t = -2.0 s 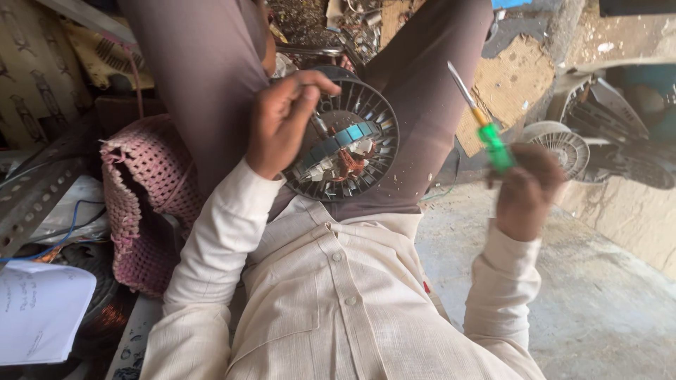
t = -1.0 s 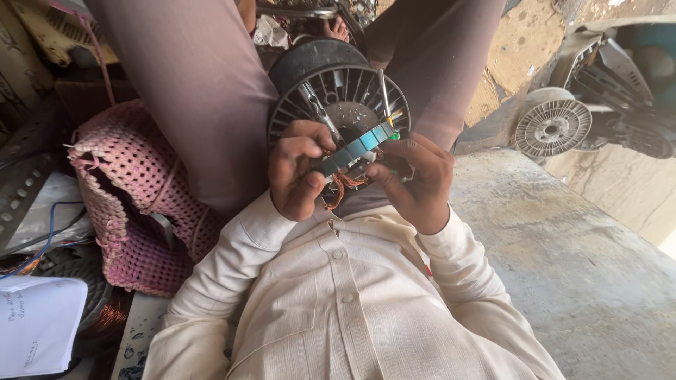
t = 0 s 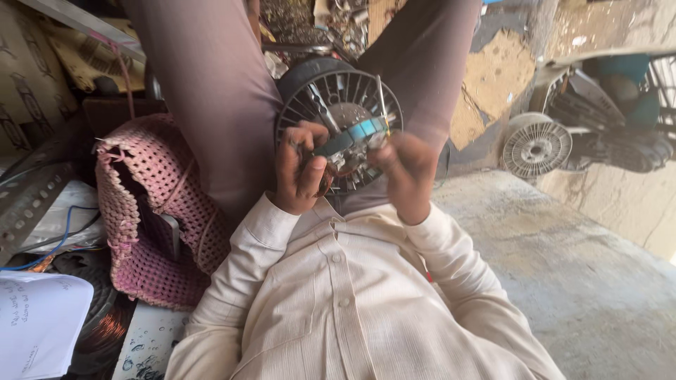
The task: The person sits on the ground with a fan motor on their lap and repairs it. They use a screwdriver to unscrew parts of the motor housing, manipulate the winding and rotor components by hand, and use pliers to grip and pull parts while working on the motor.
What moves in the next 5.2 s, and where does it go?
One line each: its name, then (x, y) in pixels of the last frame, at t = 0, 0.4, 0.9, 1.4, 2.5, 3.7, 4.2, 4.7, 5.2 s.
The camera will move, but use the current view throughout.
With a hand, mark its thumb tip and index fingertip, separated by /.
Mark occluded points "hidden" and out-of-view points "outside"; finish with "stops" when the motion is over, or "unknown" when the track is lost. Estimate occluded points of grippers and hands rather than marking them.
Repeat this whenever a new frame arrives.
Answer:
left hand: (324, 162)/(313, 149) (320, 152)/(315, 138) (382, 142)/(390, 124) (345, 160)/(348, 155) (354, 117)/(366, 101) (365, 122)/(355, 111) (367, 120)/(359, 113) stops
right hand: (383, 144)/(377, 154) (408, 154)/(407, 145) (409, 124)/(416, 115) outside (351, 167)/(368, 142) (352, 178)/(363, 154) (356, 170)/(367, 146) (375, 170)/(379, 153) (387, 154)/(381, 151)

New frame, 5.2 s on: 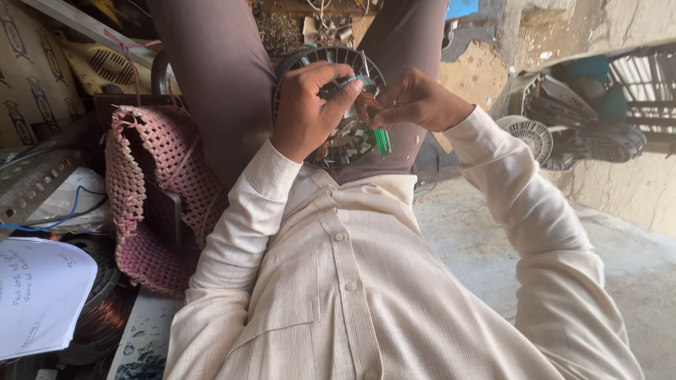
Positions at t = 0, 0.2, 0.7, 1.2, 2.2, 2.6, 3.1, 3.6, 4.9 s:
blue-rimmed fan motor stator with shaft: (342, 91) (339, 85) (343, 85) (337, 82) (340, 90) (340, 90) (340, 90) (338, 104) (350, 105)
left hand: (359, 81)/(350, 77) (356, 76)/(348, 72) (352, 76)/(345, 74) (341, 70)/(334, 66) (329, 155)/(326, 135) (321, 142)/(325, 130) (329, 132)/(333, 118) (317, 139)/(310, 107) (328, 98)/(344, 86)
right hand: (377, 120)/(371, 120) (369, 120)/(367, 114) (361, 108)/(367, 115) (403, 132)/(397, 144) (407, 126)/(404, 106) (363, 136)/(371, 130) outside outside (339, 154)/(362, 121)

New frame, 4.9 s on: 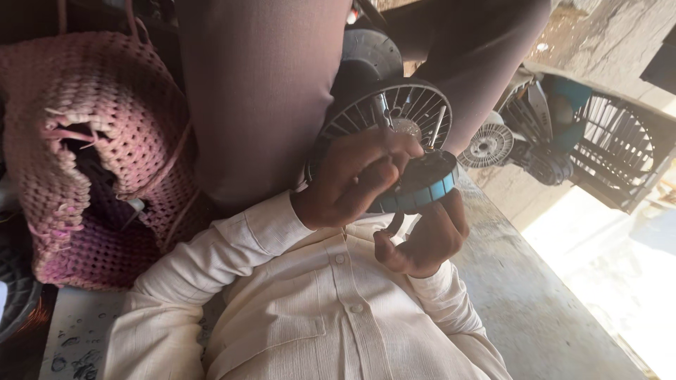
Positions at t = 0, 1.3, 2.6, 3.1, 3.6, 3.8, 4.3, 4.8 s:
blue-rimmed fan motor stator with shaft: (414, 186) (402, 174) (391, 135) (394, 117) (397, 115) (395, 113) (388, 112) (386, 113)
left hand: (392, 170)/(412, 153) (459, 102)/(446, 94) (433, 46)/(407, 38) (442, 43)/(419, 29) (444, 43)/(418, 31) (442, 42)/(416, 32) (441, 45)/(408, 40) (440, 50)/(407, 42)
right hand: (376, 229)/(406, 180) (368, 218)/(448, 175) (410, 195)/(456, 123) (385, 194)/(394, 189) (414, 187)/(412, 182) (414, 167)/(414, 158) (400, 173)/(397, 170) (410, 158)/(402, 166)

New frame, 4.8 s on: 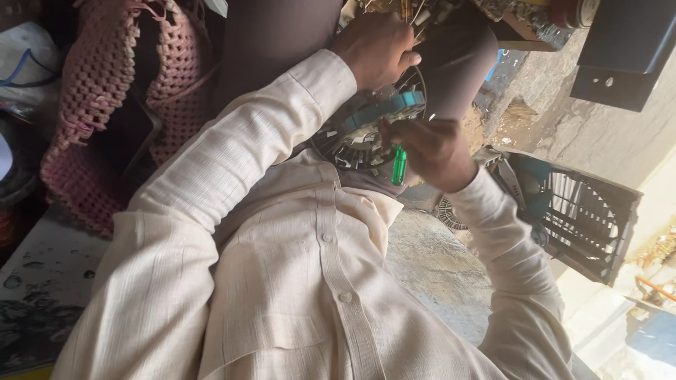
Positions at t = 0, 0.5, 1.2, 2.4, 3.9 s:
green-handled screwdriver: (401, 151) (401, 151) (401, 151) (423, 163) (485, 168)
blue-rimmed fan motor stator with shaft: (377, 112) (387, 128) (391, 109) (378, 113) (382, 109)
left hand: (419, 58)/(395, 54) (392, 66)/(389, 47) (375, 112)/(374, 83) (375, 160)/(410, 119) (386, 151)/(417, 114)
right hand: (397, 127)/(390, 132) (396, 145)/(398, 138) (390, 140)/(395, 125) (426, 178)/(425, 167) (483, 173)/(473, 171)

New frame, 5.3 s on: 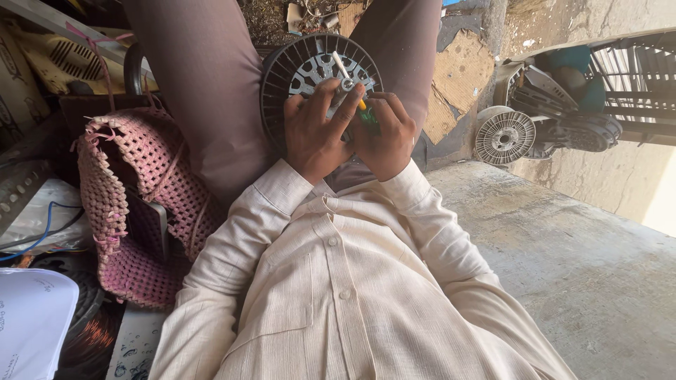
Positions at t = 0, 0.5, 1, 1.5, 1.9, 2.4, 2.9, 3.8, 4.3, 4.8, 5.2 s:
green-handled screwdriver: (361, 103) (417, 55) outside outside outside outside outside hidden hidden hidden hidden
blue-rimmed fan motor stator with shaft: (336, 89) (327, 96) (340, 109) (324, 102) (326, 100) (324, 100) (324, 100) (324, 100) (329, 92) (343, 97) (344, 94)
long-nose pliers with gray-blue handles: hidden hidden hidden hidden hidden hidden outside (402, 31) (399, 83) (408, 75) (408, 72)
left hand: (360, 128)/(362, 84) (356, 135)/(347, 93) (353, 143)/(286, 59) (318, 110)/(305, 78) (319, 111)/(298, 86) (286, 69)/(280, 59) outside (397, 29)/outside (317, 108)/(311, 67) (322, 106)/(327, 81) (331, 103)/(332, 80)
right hand: (357, 115)/(365, 99) (416, 72)/(406, 77) outside unknown

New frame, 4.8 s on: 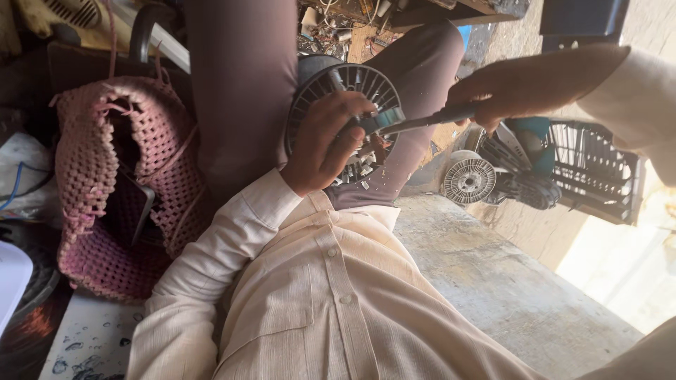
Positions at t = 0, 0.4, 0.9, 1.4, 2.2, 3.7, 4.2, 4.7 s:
long-nose pliers with gray-blue handles: (435, 119) (438, 117) (409, 131) (429, 120) (360, 202) (376, 184) (368, 186) (360, 182)
left hand: (358, 131)/(368, 108) (367, 130)/(373, 109) (370, 127)/(375, 102) (360, 148)/(357, 121) (352, 198)/(359, 182) (367, 197)/(355, 169) (364, 187)/(355, 164) (358, 185)/(347, 165)
right hand: (469, 120)/(459, 118) (475, 123)/(462, 117) (438, 147)/(427, 109) (458, 129)/(466, 128) (387, 191)/(369, 181) (377, 195)/(399, 188) (361, 194)/(380, 190) (357, 197)/(363, 173)

